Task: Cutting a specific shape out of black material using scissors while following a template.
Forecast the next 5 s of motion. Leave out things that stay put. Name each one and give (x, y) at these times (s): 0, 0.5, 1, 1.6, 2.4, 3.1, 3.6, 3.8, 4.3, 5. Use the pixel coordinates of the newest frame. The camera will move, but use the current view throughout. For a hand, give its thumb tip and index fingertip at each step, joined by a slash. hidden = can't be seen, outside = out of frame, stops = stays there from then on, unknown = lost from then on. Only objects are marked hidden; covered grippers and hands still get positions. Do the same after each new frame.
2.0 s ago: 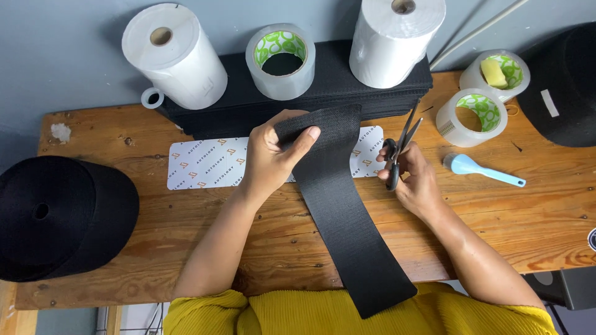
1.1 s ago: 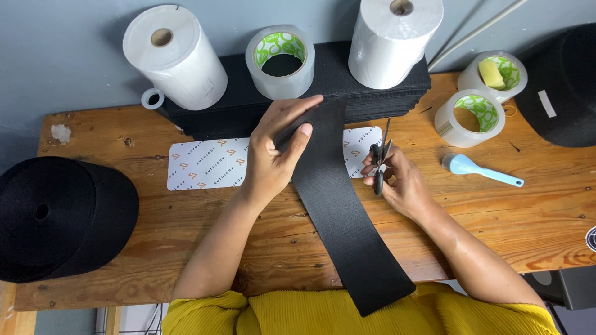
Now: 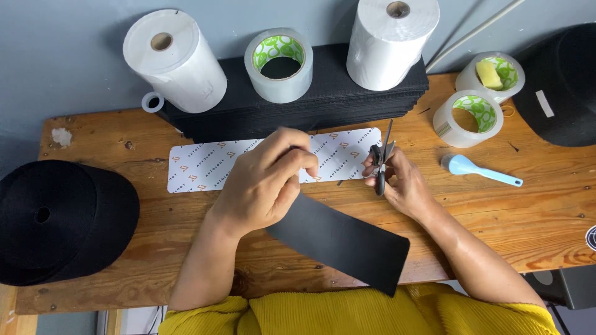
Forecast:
black fabric strip: (307, 226) (359, 235) (346, 251) (335, 244) stops
black-handled scissors: (382, 166) (385, 168) (413, 161) (362, 179) stops
left hand: (287, 164)/(309, 173) (319, 174)/(333, 159) (325, 164)/(328, 157) (335, 166)/(334, 158) (339, 172)/(338, 163) (341, 177)/(339, 167) (340, 174)/(344, 167) (339, 172)/(343, 166) (339, 171)/(345, 166) (339, 173)/(336, 168)
right hand: (366, 180)/(375, 161) (371, 184)/(377, 165) (396, 184)/(408, 154) (359, 204)/(376, 182) (356, 204)/(374, 186) (359, 201)/(376, 184) stops

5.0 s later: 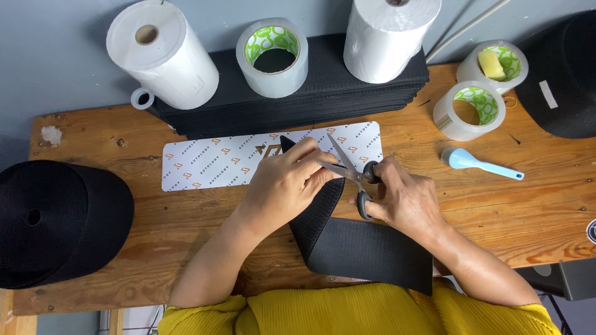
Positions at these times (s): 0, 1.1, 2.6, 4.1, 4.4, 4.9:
black fabric strip: (330, 244) (344, 231) (336, 229) (343, 228) (357, 193) (351, 194)
black-handled scissors: (357, 176) (396, 149) (360, 177) (385, 155) (400, 126) (407, 132)
left hand: (335, 170)/(332, 165) (336, 169)/(335, 159) (337, 170)/(339, 166) (336, 178)/(328, 163) (287, 159)/(302, 138) (272, 139)/(266, 81)
right hand: (355, 197)/(376, 177) (387, 168)/(403, 146) (356, 203)/(379, 173) (379, 175)/(398, 150) (399, 152)/(424, 128) (417, 151)/(426, 136)

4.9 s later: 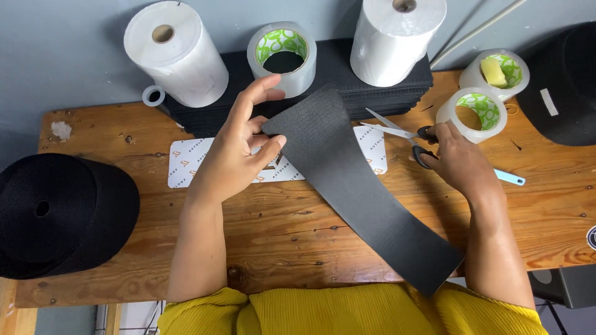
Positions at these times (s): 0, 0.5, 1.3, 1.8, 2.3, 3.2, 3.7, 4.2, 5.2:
black fabric strip: (356, 191) (345, 193) (334, 165) (289, 112) (298, 157) (305, 188) (286, 194) (271, 205) (270, 201)
black-handled scissors: (410, 136) (407, 141) (399, 148) (399, 145) (377, 178) (426, 141) (388, 158) (367, 155) (338, 120)
left hand: (281, 137)/(277, 80) (277, 128)/(286, 109) (249, 103)/(254, 101) (170, 85)/(167, 76) (265, 129)/(259, 91) (324, 163)/(318, 152) (308, 167)/(309, 139) (340, 135)/(329, 131) (291, 117)/(283, 119)
right hand: (419, 154)/(428, 140) (421, 156)/(430, 140) (385, 172)/(390, 160) (389, 169)/(398, 144) (386, 186)/(378, 166) (393, 153)/(419, 129) (375, 167)/(393, 147) (365, 156)/(378, 137) (326, 130)/(344, 113)

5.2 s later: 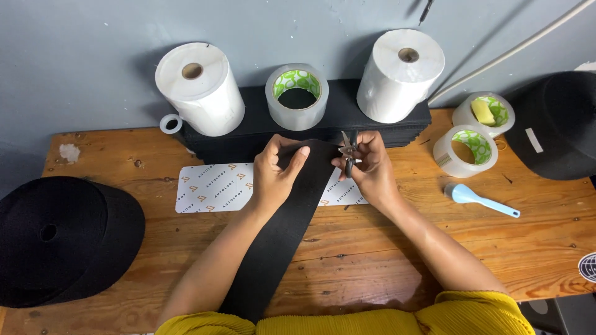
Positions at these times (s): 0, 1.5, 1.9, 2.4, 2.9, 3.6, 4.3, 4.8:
black fabric strip: (284, 228) (275, 230) (273, 234) (264, 225) (271, 230) stops
black-handled scissors: (349, 152) (356, 157) (358, 157) (334, 165) (331, 171) stops
left hand: (308, 148)/(299, 150) (308, 160)/(300, 163) (307, 160)/(297, 178) (272, 142)/(266, 170) (286, 152)/(279, 175) stops
right hand: (338, 160)/(355, 145) (338, 165)/(355, 147) (337, 166)/(356, 146) (323, 190)/(334, 170) (320, 197)/(338, 180) (321, 194)/(339, 179) stops

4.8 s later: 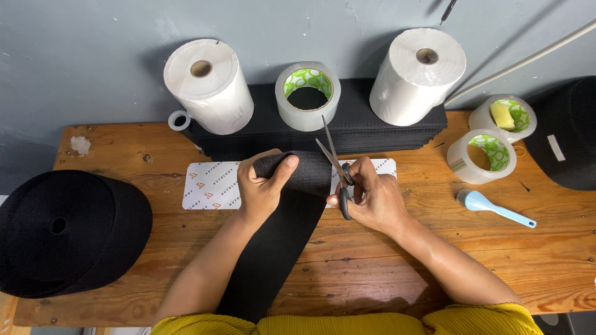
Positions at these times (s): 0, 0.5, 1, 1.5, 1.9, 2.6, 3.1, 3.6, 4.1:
black fabric strip: (279, 234) (280, 235) (280, 236) (280, 236) (280, 236) (277, 235) (276, 236) (272, 235) (262, 233)
black-handled scissors: (340, 172) (340, 171) (340, 171) (341, 170) (342, 170) (342, 168) (342, 169) (341, 169) (370, 158)
left hand: (294, 156)/(289, 174) (296, 157)/(289, 175) (296, 158)/(291, 175) (298, 159)/(292, 175) (299, 158)/(290, 179) (298, 158)/(291, 176) (298, 156)/(292, 175) (295, 157)/(288, 174) (287, 153)/(276, 173)
right hand: (333, 197)/(353, 181) (334, 197)/(354, 179) (334, 196)/(355, 179) (331, 197)/(353, 180) (331, 197)/(353, 180) (334, 193)/(357, 176) (334, 194)/(356, 177) (337, 192)/(358, 178) (358, 179)/(375, 168)

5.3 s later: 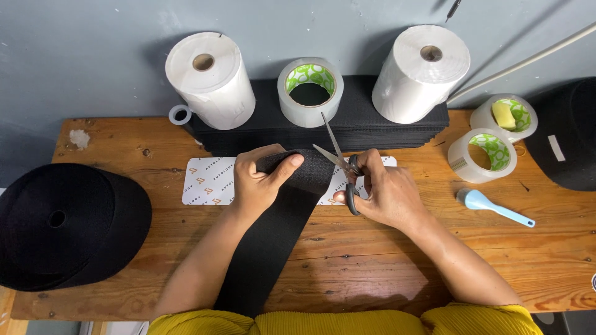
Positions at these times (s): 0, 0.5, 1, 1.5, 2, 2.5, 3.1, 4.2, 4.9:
black-handled scissors: (345, 166) (345, 166) (345, 166) (345, 166) (345, 164) (345, 165) (346, 165) (381, 159) (387, 149)
left hand: (300, 154)/(290, 173) (299, 155)/(291, 174) (300, 153)/(289, 173) (299, 153)/(289, 174) (300, 153)/(291, 174) (300, 152)/(293, 173) (301, 154)/(292, 172) (324, 168)/(313, 174) (318, 162)/(316, 165)
right hand: (339, 194)/(360, 172) (338, 194)/(359, 171) (339, 194)/(360, 171) (338, 194)/(360, 171) (340, 192)/(361, 172) (340, 193)/(361, 171) (338, 194)/(360, 171) (349, 175)/(363, 155) (372, 168)/(387, 150)

